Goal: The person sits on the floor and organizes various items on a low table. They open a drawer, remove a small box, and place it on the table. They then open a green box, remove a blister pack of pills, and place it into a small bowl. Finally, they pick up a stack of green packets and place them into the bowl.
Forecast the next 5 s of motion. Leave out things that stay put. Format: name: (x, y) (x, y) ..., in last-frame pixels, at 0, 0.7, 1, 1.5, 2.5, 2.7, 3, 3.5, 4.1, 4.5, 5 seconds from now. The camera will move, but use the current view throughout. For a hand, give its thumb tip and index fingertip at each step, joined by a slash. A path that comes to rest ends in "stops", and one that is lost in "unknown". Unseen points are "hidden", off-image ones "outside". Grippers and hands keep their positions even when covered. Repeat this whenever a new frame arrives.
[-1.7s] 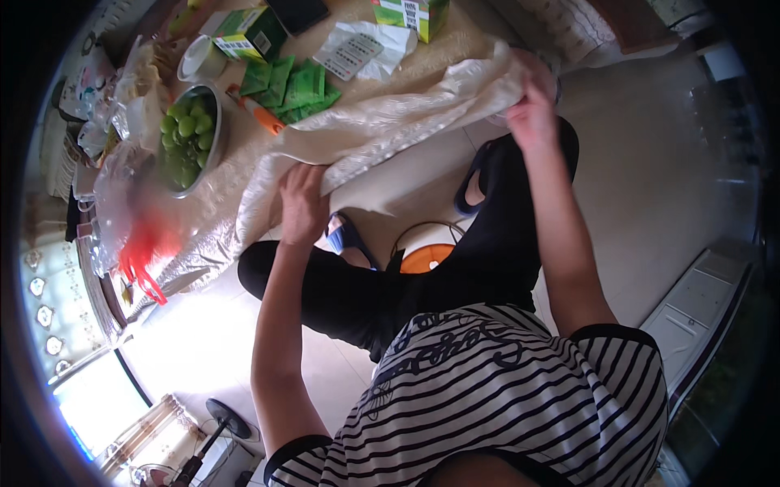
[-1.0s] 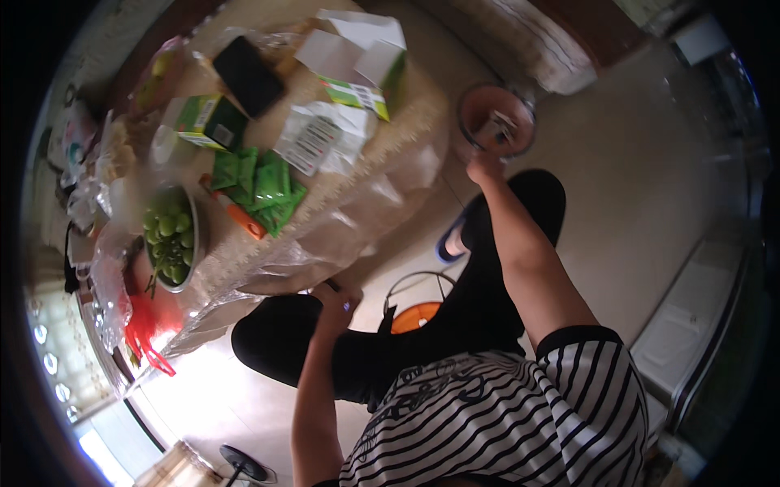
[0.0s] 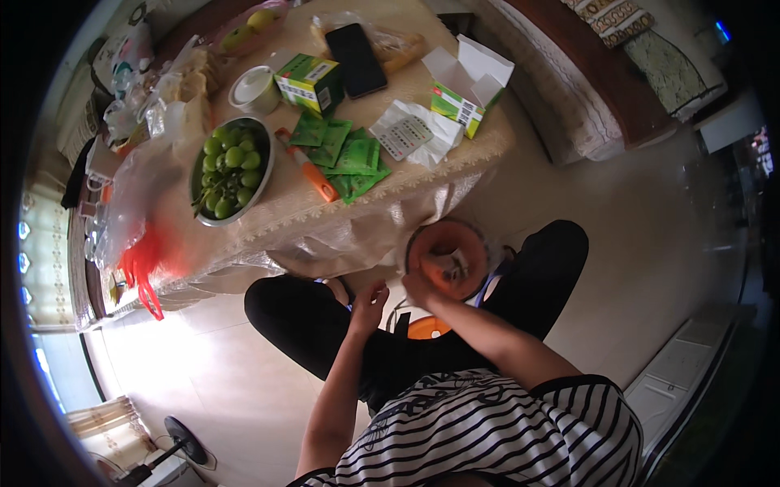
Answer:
orange waste bin with plastic liner: (447, 259) (413, 262) stops
green and yellow medicine box with open white flaps: (466, 88) (466, 88) (479, 88) (421, 301) (432, 289) (422, 304) (404, 326) (424, 307) (420, 318) (431, 305) (426, 306)
left hand: (386, 291)/(383, 283) (384, 296)/(384, 290) (392, 308)/(394, 305) (411, 325)/(409, 302) (424, 324)/(399, 287) (414, 340)/(398, 303) (401, 361)/(381, 325) (415, 340)/(393, 309) (407, 334)/(395, 326) (416, 328)/(403, 304) (412, 324)/(398, 303)
right hand: (410, 290)/(410, 290) (503, 109)/(473, 78) (508, 120)/(518, 118) (453, 328)/(445, 320) (442, 311)/(431, 293) (426, 341)/(411, 320) (407, 354)/(396, 340) (426, 333)/(413, 322) (417, 326)/(413, 312) (431, 316)/(426, 299) (425, 328)/(418, 309)

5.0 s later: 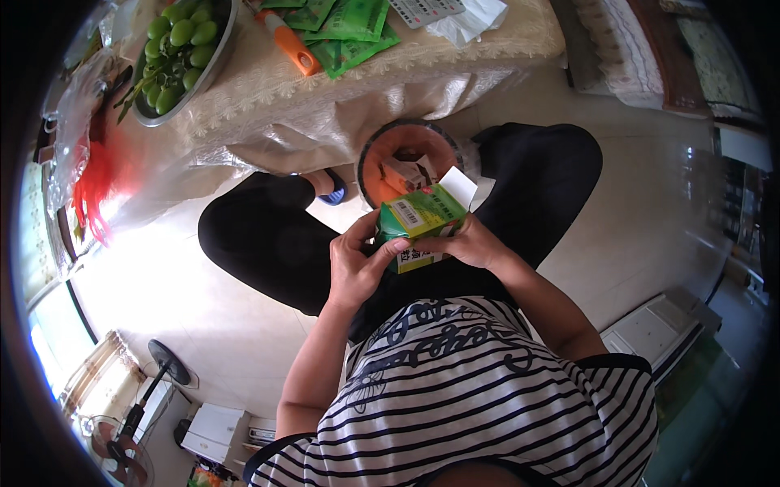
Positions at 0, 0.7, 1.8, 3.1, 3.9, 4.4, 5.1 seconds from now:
green and yellow medicine box with open white flaps: (422, 220) (440, 232) (442, 229) (431, 218) (424, 238) (398, 229) (411, 224)
left hand: (404, 243)/(387, 212) (394, 252)/(394, 219) (408, 233)/(395, 204) (410, 256)/(396, 205) (371, 223)/(391, 231) (368, 238)/(366, 223) (390, 234)/(385, 215)
right hand: (419, 248)/(412, 222) (451, 246)/(437, 209) (464, 243)/(443, 207) (449, 227)/(435, 186) (433, 227)/(420, 201) (435, 208)/(439, 160) (443, 211)/(435, 198)

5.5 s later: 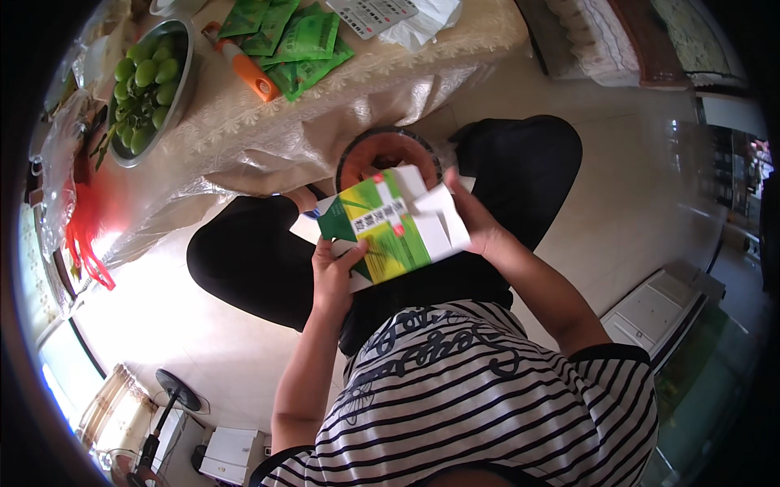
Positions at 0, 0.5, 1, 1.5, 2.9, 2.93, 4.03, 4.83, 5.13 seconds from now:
orange waste bin with plastic liner: (388, 161) (388, 161) (388, 161) (383, 164) (355, 186) stops
green and yellow medicine box with open white flaps: (386, 226) (435, 166) (381, 190) (380, 188) (360, 194) stops
green and yellow medicine box with barcode on its base: hidden hidden hidden outside (354, 36) (388, 68) (400, 212) (437, 201) (428, 208)
left hand: (364, 242)/(354, 226) (354, 216)/(341, 207) (353, 219)/(348, 211) (368, 220)/(355, 209) (366, 236)/(343, 203) (374, 238)/(337, 194) (376, 273)/(325, 191) (416, 267)/(358, 193) (407, 268)/(353, 196)
right hand: (451, 175)/(408, 201) (450, 171)/(450, 173) (391, 169)/(382, 159) (385, 174)/(390, 173) (409, 87)/outside (430, 132)/(411, 25) (454, 272)/(438, 193) (491, 214)/(460, 177) (467, 226)/(441, 165)

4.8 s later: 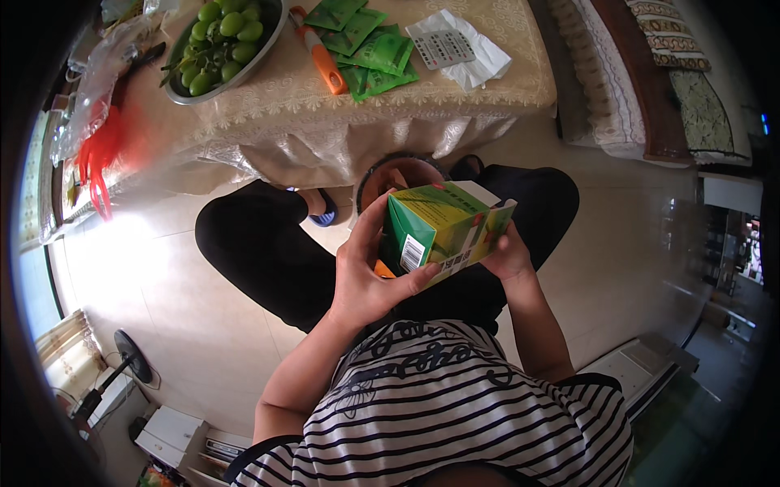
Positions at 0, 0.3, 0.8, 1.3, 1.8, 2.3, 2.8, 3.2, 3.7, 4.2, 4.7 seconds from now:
green and yellow medicine box with barcode on its base: (444, 230) (434, 234) (462, 241) (443, 253) (424, 259) (420, 264) (454, 248) (436, 251) (441, 264) (435, 260) (409, 236)
left hand: (432, 269)/(392, 197) (426, 268)/(387, 197) (428, 268)/(417, 204) (424, 269)/(419, 203) (406, 258)/(389, 206) (399, 251)/(378, 207) (417, 265)/(406, 230) (399, 231)/(365, 169) (412, 266)/(393, 191) (405, 247)/(409, 219) (380, 218)/(377, 218)
right hand: (498, 242)/(475, 207) (476, 247)/(461, 193) (481, 236)/(475, 195) (478, 244)/(460, 213) (464, 267)/(452, 229) (472, 264)/(464, 231) (505, 241)/(480, 206) (483, 260)/(452, 213) (489, 257)/(472, 224) (473, 239)/(462, 214) (437, 217)/(452, 181)

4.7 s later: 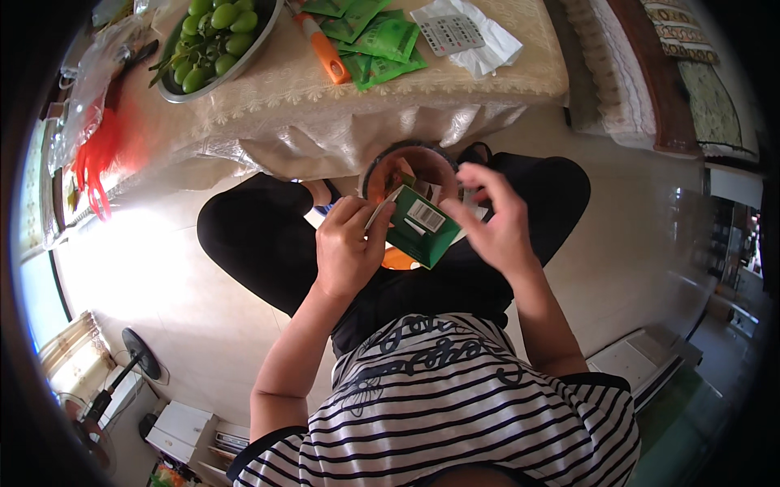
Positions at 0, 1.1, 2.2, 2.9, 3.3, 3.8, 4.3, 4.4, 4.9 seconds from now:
green and yellow medicine box with barcode on its base: (417, 226) (399, 228) (431, 219) (408, 177) (416, 211) (437, 255) (428, 252) (434, 246) (442, 223)
left hand: (388, 212)/(385, 212) (389, 232)/(360, 202) outside (390, 207)/(357, 148) (375, 225)/(376, 161) (411, 250)/(428, 196) (396, 254)/(392, 207) (390, 253)/(393, 211) (418, 22)/outside
right hand: (447, 210)/(462, 172) (420, 221)/(423, 225) (466, 206)/(467, 209) (435, 208)/(433, 187) (439, 246)/(447, 174) (459, 275)/(434, 215) (446, 276)/(432, 225) (449, 272)/(439, 220) (468, 234)/(465, 202)

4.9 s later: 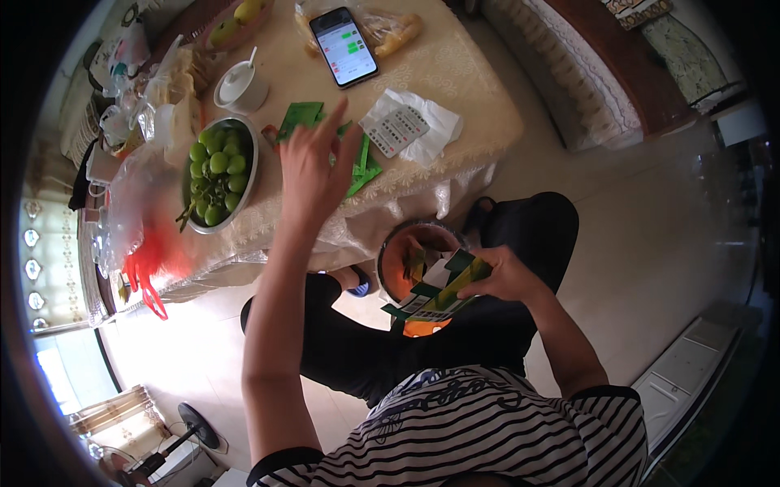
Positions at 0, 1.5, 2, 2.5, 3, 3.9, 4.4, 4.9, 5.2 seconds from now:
green and yellow medicine box with barcode on its base: (436, 295) (430, 282) (486, 251) (426, 275) (426, 286) (436, 284) (404, 285) (453, 263) (418, 264)
left hand: (358, 137)/(345, 113) (414, 299)/(420, 292) (442, 319)/(442, 308) (414, 316)/(412, 307) (420, 313)/(406, 298) (420, 314)/(415, 308) (382, 302)/(381, 285) (415, 309)/(413, 300) (403, 308)/(405, 299)
right hand: (461, 298)/(453, 271) (465, 265)/(452, 252) (494, 259)/(493, 252) (420, 269)/(429, 263) (425, 282)/(425, 277) (444, 276)/(442, 272) (444, 283)/(426, 264) (463, 273)/(466, 275) (430, 274)/(432, 271)

